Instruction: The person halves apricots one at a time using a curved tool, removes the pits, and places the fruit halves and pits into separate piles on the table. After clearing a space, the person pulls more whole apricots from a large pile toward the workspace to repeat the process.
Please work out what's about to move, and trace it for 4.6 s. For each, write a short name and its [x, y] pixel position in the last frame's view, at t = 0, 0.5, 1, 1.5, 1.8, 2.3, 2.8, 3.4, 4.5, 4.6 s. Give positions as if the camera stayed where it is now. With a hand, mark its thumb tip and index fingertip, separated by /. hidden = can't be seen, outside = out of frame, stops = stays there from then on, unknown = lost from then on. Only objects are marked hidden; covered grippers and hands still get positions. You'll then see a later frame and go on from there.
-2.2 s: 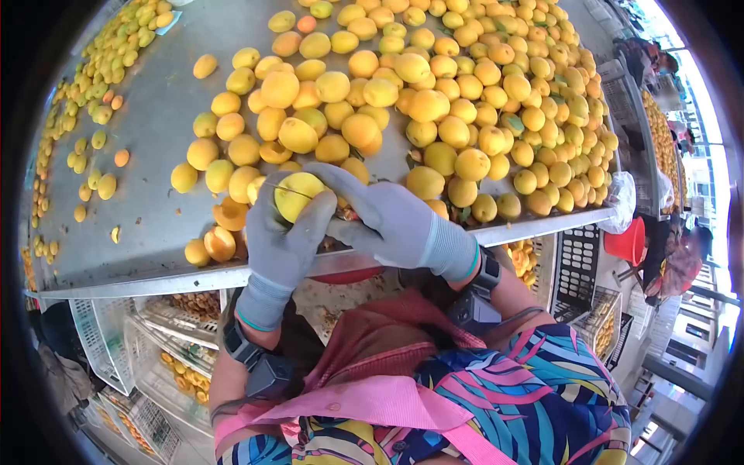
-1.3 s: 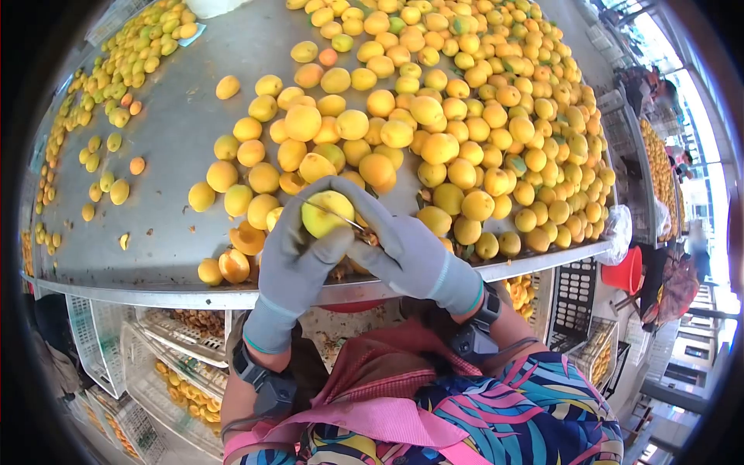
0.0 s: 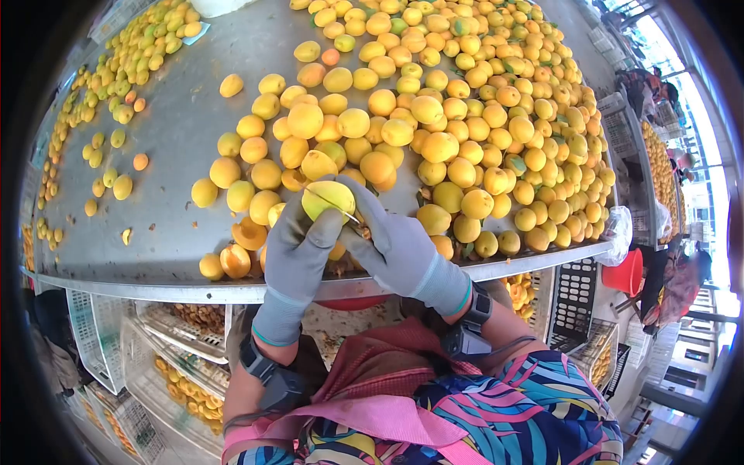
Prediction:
curved knife with red handle: [358, 224] [353, 231] [352, 261] [355, 227] [362, 226] [487, 158] [544, 191] [508, 190] [494, 178] [461, 162]
yellow-green apricot: [328, 202] [319, 206] [321, 238] [317, 204] [320, 205] [322, 213] [367, 241] [373, 253] [373, 262] [374, 267]
left hand: [337, 216]/[327, 182] [347, 211]/[324, 186] [353, 240]/[334, 212] [335, 218]/[326, 186] [340, 219]/[327, 185] [310, 221]/[330, 175] [353, 252]/[381, 211] [339, 242]/[392, 231] [343, 217]/[385, 228] [366, 233]/[383, 234]
right hand: [343, 241]/[349, 175] [342, 243]/[343, 168] [331, 276]/[314, 206] [344, 250]/[344, 175] [350, 246]/[349, 177] [471, 145]/[425, 138] [519, 171]/[480, 158] [437, 188]/[428, 158] [464, 141]/[418, 193] [434, 137]/[404, 202]

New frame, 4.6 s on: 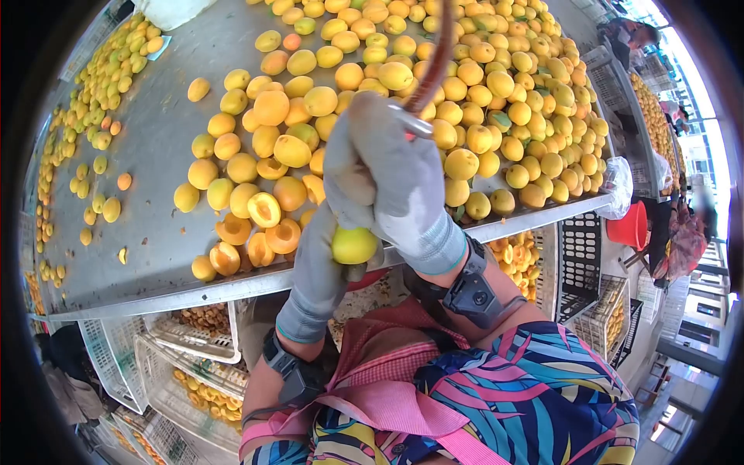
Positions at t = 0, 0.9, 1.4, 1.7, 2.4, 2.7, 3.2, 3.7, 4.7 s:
curved knife with red handle: [413, 114] [392, 116] [376, 177] [445, 115] [367, 125] [417, 115] [326, 184] [430, 110] [318, 229]
yellow-green apricot: [353, 243] [338, 246] [333, 249] [341, 226] [339, 240] [333, 238] [325, 251] [339, 233] hidden
left hand: [339, 209]/[359, 208] [327, 210]/[354, 213] [358, 250]/[347, 206] [310, 191]/[361, 203] [335, 235]/[324, 205] [306, 199]/[358, 223] [316, 217]/[322, 206] [314, 201]/[360, 212] [350, 239]/[338, 212]
right hand: [376, 92]/[358, 167] [349, 95]/[331, 178] [314, 203]/[336, 205] [401, 104]/[375, 157] [306, 149]/[300, 167] [358, 118]/[351, 177] [273, 220]/[293, 223] [381, 112]/[371, 175] [260, 262]/[288, 239]

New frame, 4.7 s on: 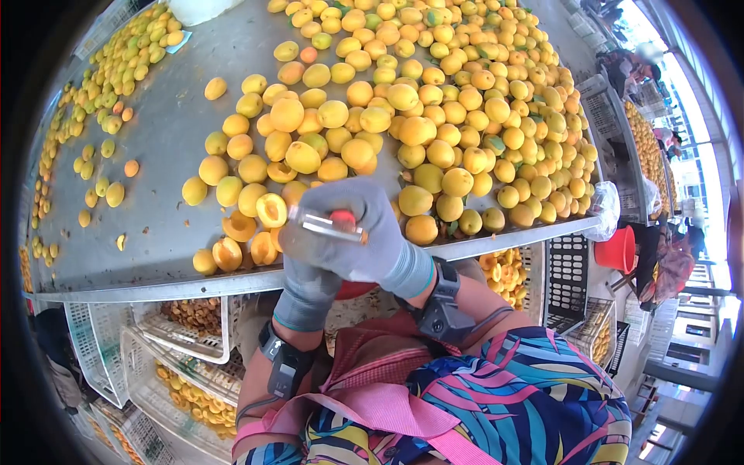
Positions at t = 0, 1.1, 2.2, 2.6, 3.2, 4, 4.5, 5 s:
curved knife with red handle: [335, 222] [440, 149] [340, 193] [374, 165] [458, 144] [391, 138] [373, 147] [438, 126]
yellow-green apricot: hidden [340, 216] [299, 187] [273, 181] [354, 208] [347, 222] [353, 226] [367, 221]
left hand: [353, 243]/[344, 217] [315, 191]/[343, 189] [270, 172]/[284, 157] [233, 171]/[276, 153] [369, 220]/[357, 189] [374, 221]/[361, 202] [388, 237]/[381, 217] [366, 208]/[379, 206]
right hand: [281, 246]/[306, 230] [384, 143]/[375, 144] [309, 212]/[301, 196] [352, 183]/[349, 184] [442, 112]/[412, 144] [343, 146]/[338, 164] [342, 173]/[331, 169] [404, 121]/[385, 155]

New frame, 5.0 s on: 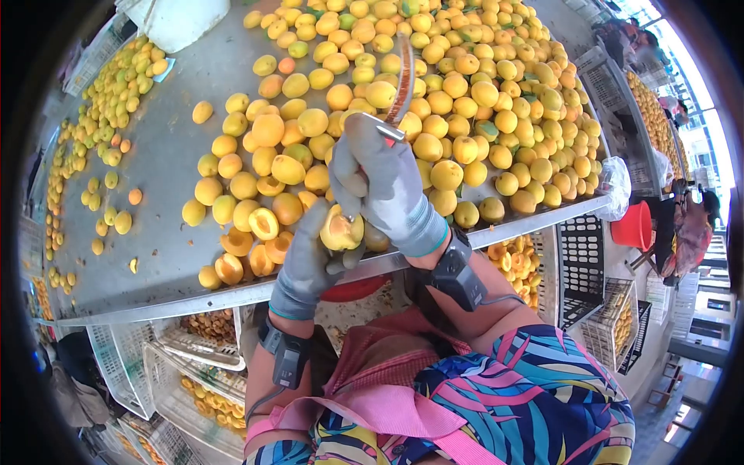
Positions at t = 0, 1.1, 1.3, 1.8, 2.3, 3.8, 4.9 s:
curved knife with red handle: [391, 126] [376, 146] [330, 182] [330, 195] [386, 128] [357, 134] [320, 180]
yellow-green apricot: [342, 229] [304, 210] [295, 202] [298, 207] [324, 245] stops
yellow apricot with green side: [224, 209] [224, 209] [224, 209] [224, 209] [224, 209] [255, 183] [294, 194]
left hand: [342, 215]/[357, 211] [283, 194]/[316, 184] [286, 213]/[297, 178] [282, 202]/[292, 184] [266, 201]/[276, 184] [252, 188]/[252, 160] [302, 209]/[289, 168]
right hand: [351, 128]/[341, 165] [339, 148]/[334, 156] [304, 199]/[311, 190] [320, 223]/[313, 198] [371, 142]/[375, 143] [346, 125]/[333, 126] [313, 198]/[320, 161]

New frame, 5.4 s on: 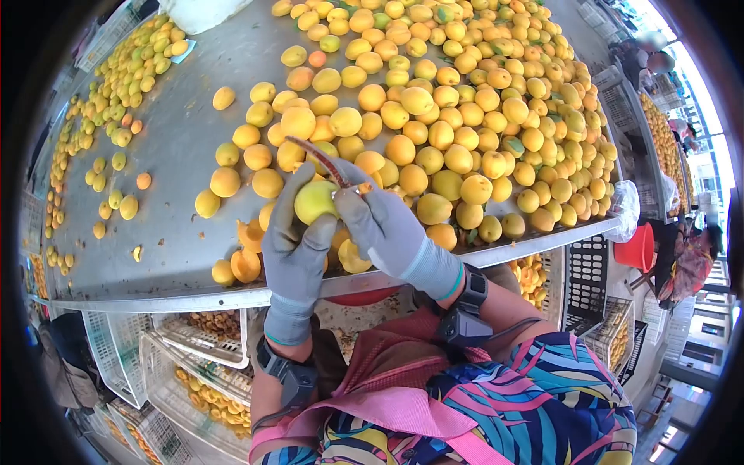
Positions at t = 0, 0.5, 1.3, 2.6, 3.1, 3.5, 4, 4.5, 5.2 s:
curved knife with red handle: [344, 186] [371, 189] [360, 199] [356, 201] [365, 202] [358, 199] [356, 198] [346, 203] [341, 215]
yellow apricot with green side: [316, 202] [326, 191] [326, 188] [324, 189] [331, 189] [328, 191] [324, 186] [320, 188] [326, 211]
left hand: [329, 214]/[309, 174] [319, 205]/[319, 161] [319, 197]/[320, 164] [328, 202]/[326, 169] [338, 200]/[332, 166] [313, 197]/[334, 176] [314, 197]/[322, 176] [324, 195]/[318, 168] [355, 214]/[339, 194]
right hand: [337, 208]/[336, 169] [392, 179]/[357, 221] [360, 219]/[360, 169] [353, 224]/[354, 168] [361, 220]/[361, 166] [355, 222]/[358, 165] [353, 219]/[354, 164] [347, 223]/[347, 167] [343, 249]/[321, 176]

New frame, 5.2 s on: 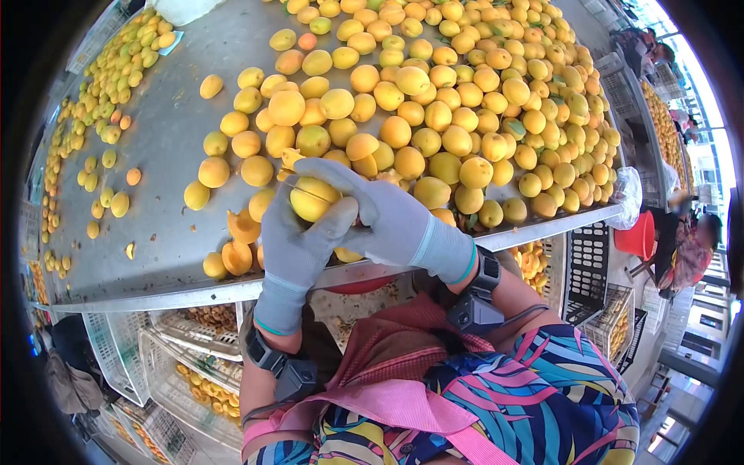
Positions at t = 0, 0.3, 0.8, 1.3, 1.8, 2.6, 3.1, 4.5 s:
curved knife with red handle: [331, 202] [335, 230] [355, 265] [357, 225] [355, 212] [350, 203] [366, 203] [335, 184]
yellow apricot with green side: [315, 198] [319, 223] [333, 261] [331, 217] [330, 201] [331, 192] [316, 183] [297, 218]
left hand: [346, 201]/[329, 179] [347, 228]/[330, 197] [347, 272]/[340, 239] [345, 231]/[326, 197] [337, 216]/[322, 184] [323, 204]/[318, 180] [323, 206]/[307, 161] [232, 231]/[312, 193]
right hand: [335, 237]/[309, 161] [329, 254]/[298, 198] [353, 301]/[306, 257] [333, 249]/[310, 192] [336, 236]/[320, 180] [323, 234]/[323, 176] [338, 214]/[329, 168] [350, 185]/[326, 153]

